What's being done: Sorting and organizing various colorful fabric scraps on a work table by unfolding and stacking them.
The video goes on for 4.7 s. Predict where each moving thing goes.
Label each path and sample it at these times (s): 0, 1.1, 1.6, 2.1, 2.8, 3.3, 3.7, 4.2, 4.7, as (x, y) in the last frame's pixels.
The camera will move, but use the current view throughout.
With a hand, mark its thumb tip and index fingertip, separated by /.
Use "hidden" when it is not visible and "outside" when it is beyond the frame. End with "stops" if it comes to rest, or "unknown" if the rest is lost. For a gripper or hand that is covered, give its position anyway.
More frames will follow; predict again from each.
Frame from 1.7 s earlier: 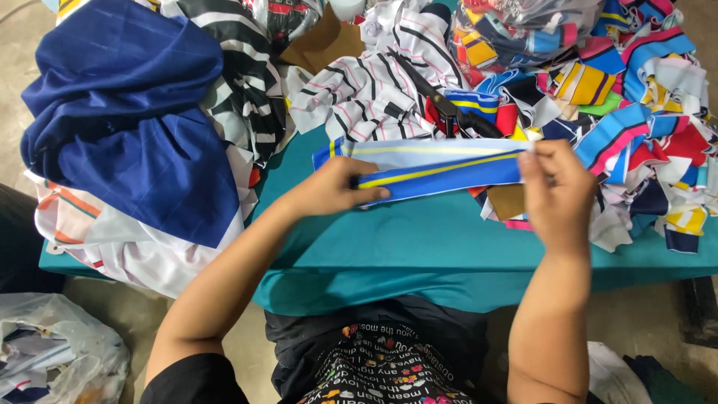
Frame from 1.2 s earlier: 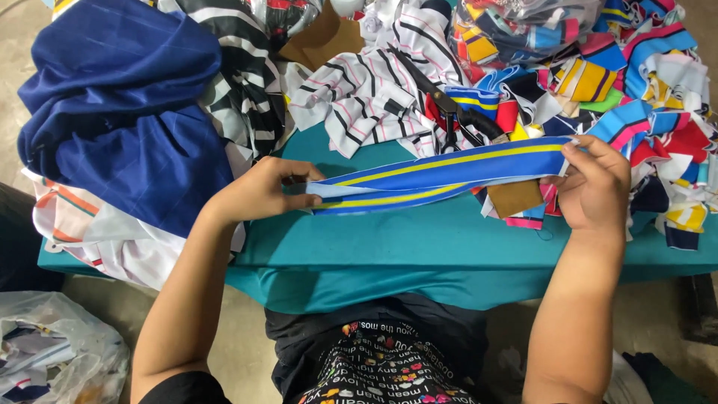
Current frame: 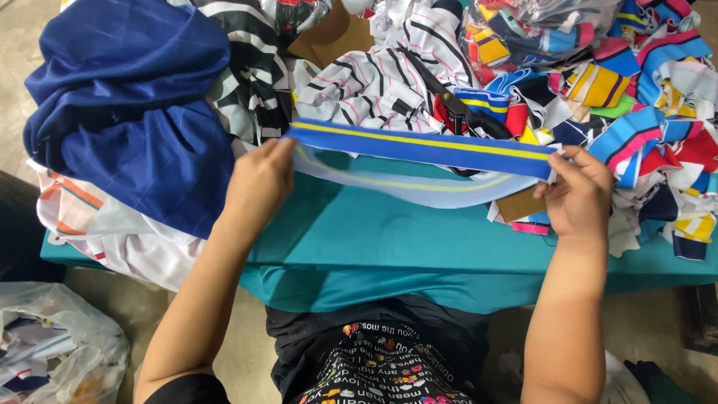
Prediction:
blue fabric strip with yellow stripe: (422, 149) (500, 172) (504, 172) (495, 172) (413, 156) (428, 157) (421, 147) (420, 166) (424, 171)
left hand: (284, 163)/(293, 145) (299, 164)/(303, 152) (422, 180)/(417, 172) (410, 165)/(413, 160) (280, 154)/(269, 159) (314, 159)/(296, 163) (305, 138)/(290, 138) (317, 160)/(304, 147) (302, 162)/(320, 168)
right hand: (551, 154)/(554, 156) (576, 155)/(575, 163) (583, 159)/(582, 162) (587, 159)/(584, 163) (552, 142)/(557, 141) (556, 143)/(559, 138) (555, 143)/(554, 140) (541, 152)/(534, 157) (542, 156)/(545, 140)

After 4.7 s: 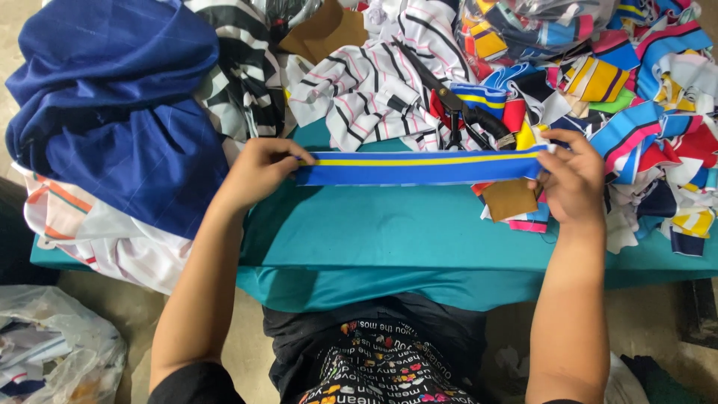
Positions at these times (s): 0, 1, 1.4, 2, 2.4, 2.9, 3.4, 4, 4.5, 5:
blue fabric strip with yellow stripe: (420, 168) (409, 189) (407, 200) (404, 181) (396, 186) (405, 185) (407, 189) (420, 186) (407, 182) (410, 184)
left hand: (295, 160)/(314, 166) (289, 187)/(309, 194) (295, 195)/(312, 198) (284, 186)/(302, 183) (276, 186)/(297, 184) (285, 186)/(300, 181) (319, 189)/(327, 168) (341, 196)/(345, 187) (305, 187)/(288, 201) (301, 184)/(283, 195)
right hand: (539, 152)/(543, 136) (525, 172)/(540, 163) (522, 172)/(509, 174) (525, 162)/(509, 164) (510, 171)/(497, 164) (528, 164)/(522, 164) (516, 167)/(515, 145) (525, 170)/(509, 168) (528, 163)/(536, 139) (532, 165)/(529, 159)

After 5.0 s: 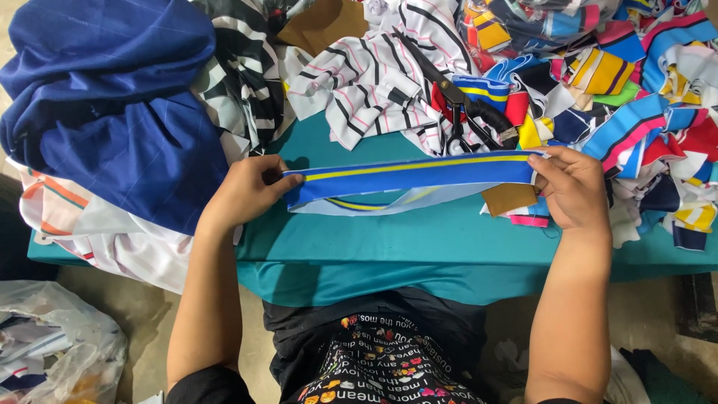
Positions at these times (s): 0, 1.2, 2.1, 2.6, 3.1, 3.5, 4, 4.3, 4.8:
blue fabric strip with yellow stripe: (411, 177) (407, 187) (412, 174) (418, 174) (438, 172) (435, 175) (438, 167) (438, 176) (432, 177)
left hand: (300, 179)/(281, 189) (289, 204)/(280, 208) (304, 189)/(298, 183) (308, 188)/(310, 169) (353, 197)/(367, 187) (324, 181)/(334, 175) (316, 174)/(314, 163) (335, 189)/(337, 179) (316, 178)/(313, 181)
right hand: (533, 157)/(530, 151) (521, 150)/(524, 144) (529, 145)/(531, 144) (525, 140)/(531, 141) (542, 141)/(546, 143) (543, 135)/(549, 136) (545, 140)/(548, 148) (547, 142)/(551, 141) (543, 145)/(540, 144)

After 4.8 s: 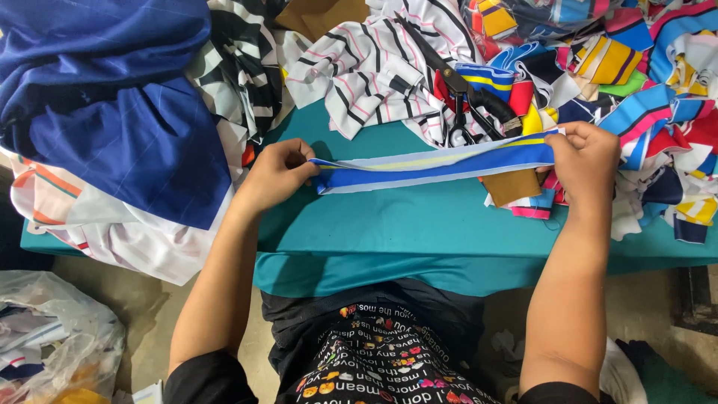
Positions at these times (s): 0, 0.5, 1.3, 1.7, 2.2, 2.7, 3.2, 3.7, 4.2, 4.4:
blue fabric strip with yellow stripe: (435, 167) (438, 170) (454, 157) (447, 169) (440, 164) (439, 164) (440, 165) (444, 162) stops
left hand: (316, 167)/(313, 170) (319, 174)/(318, 172) (420, 163)/(418, 157) (400, 177)/(399, 171) (343, 191)/(341, 189) (337, 186)/(334, 182) (331, 184)/(329, 175) (324, 183)/(317, 184) (330, 179)/(325, 167) (331, 181)/(324, 162)
right hand: (549, 135)/(546, 135) (540, 129)/(540, 130) (550, 129)/(547, 120) (552, 131)/(551, 122) (553, 125)/(551, 123) (553, 125)/(551, 123) (551, 126)/(549, 123) (554, 123)/(550, 120) (557, 121)/(554, 120) (557, 112)/(554, 113)

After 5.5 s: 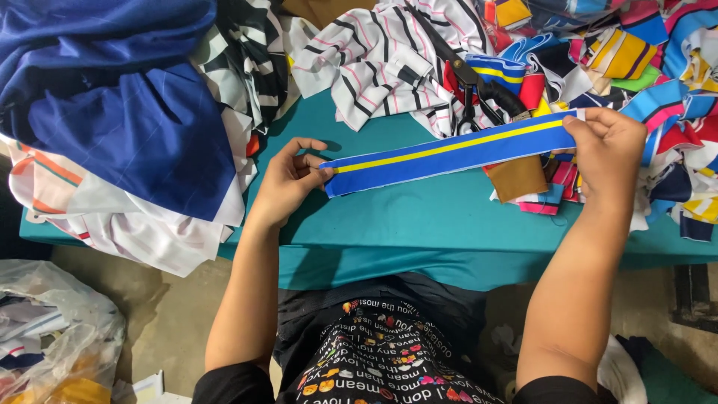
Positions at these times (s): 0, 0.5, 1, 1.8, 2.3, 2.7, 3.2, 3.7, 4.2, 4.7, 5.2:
blue fabric strip with yellow stripe: (451, 155) (438, 157) (399, 162) (367, 167) (363, 166) (364, 162) (384, 146) (407, 144) (426, 140) (437, 132) (393, 160)
left hand: (331, 171)/(325, 151) (330, 173)/(326, 150) (328, 153)/(327, 152) (319, 163)/(323, 151) (335, 160)/(322, 146) (339, 164)/(339, 145) (350, 125)/(355, 113) (352, 141)/(356, 131) (371, 164)/(373, 153) (425, 211)/(439, 155) (379, 126)/(378, 119)
right hand: (563, 115)/(570, 117) (484, 123)/(489, 114) (334, 174)/(334, 172) (366, 146)/(382, 151) (336, 161)/(339, 153) (343, 164)/(343, 156) (393, 156)/(390, 152) (445, 136)/(440, 129) (468, 108)/(470, 98) (456, 108)/(456, 97) (403, 138)/(405, 126)

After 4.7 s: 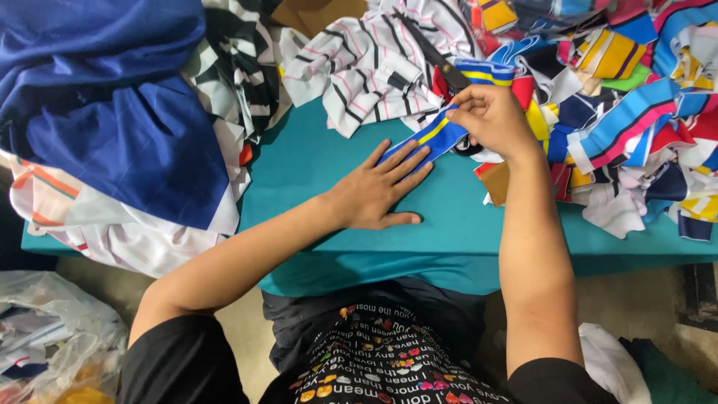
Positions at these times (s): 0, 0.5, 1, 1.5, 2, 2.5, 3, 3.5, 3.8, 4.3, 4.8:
blue fabric strip with yellow stripe: (432, 139) (389, 167) (393, 164) (393, 177) (392, 89) (389, 107) (391, 109) (392, 107) (386, 106) stops
left hand: (422, 218)/(433, 162) (374, 135)/(372, 128) (381, 173)/(382, 162) (403, 161)/(408, 143) (394, 84)/(398, 75) (383, 91)/(391, 82) (385, 94)/(386, 82) (394, 113)/(396, 94) (383, 86)/(392, 95) stops
right hand: (451, 115)/(450, 104) (398, 146)/(400, 134) (412, 138)/(417, 140) (408, 157)/(405, 150) (409, 62)/(404, 50) (393, 91)/(390, 93) (395, 97)/(395, 88) (403, 84)/(400, 83) (391, 114)/(395, 100) (392, 109)/(389, 108) (394, 106)/(391, 107)

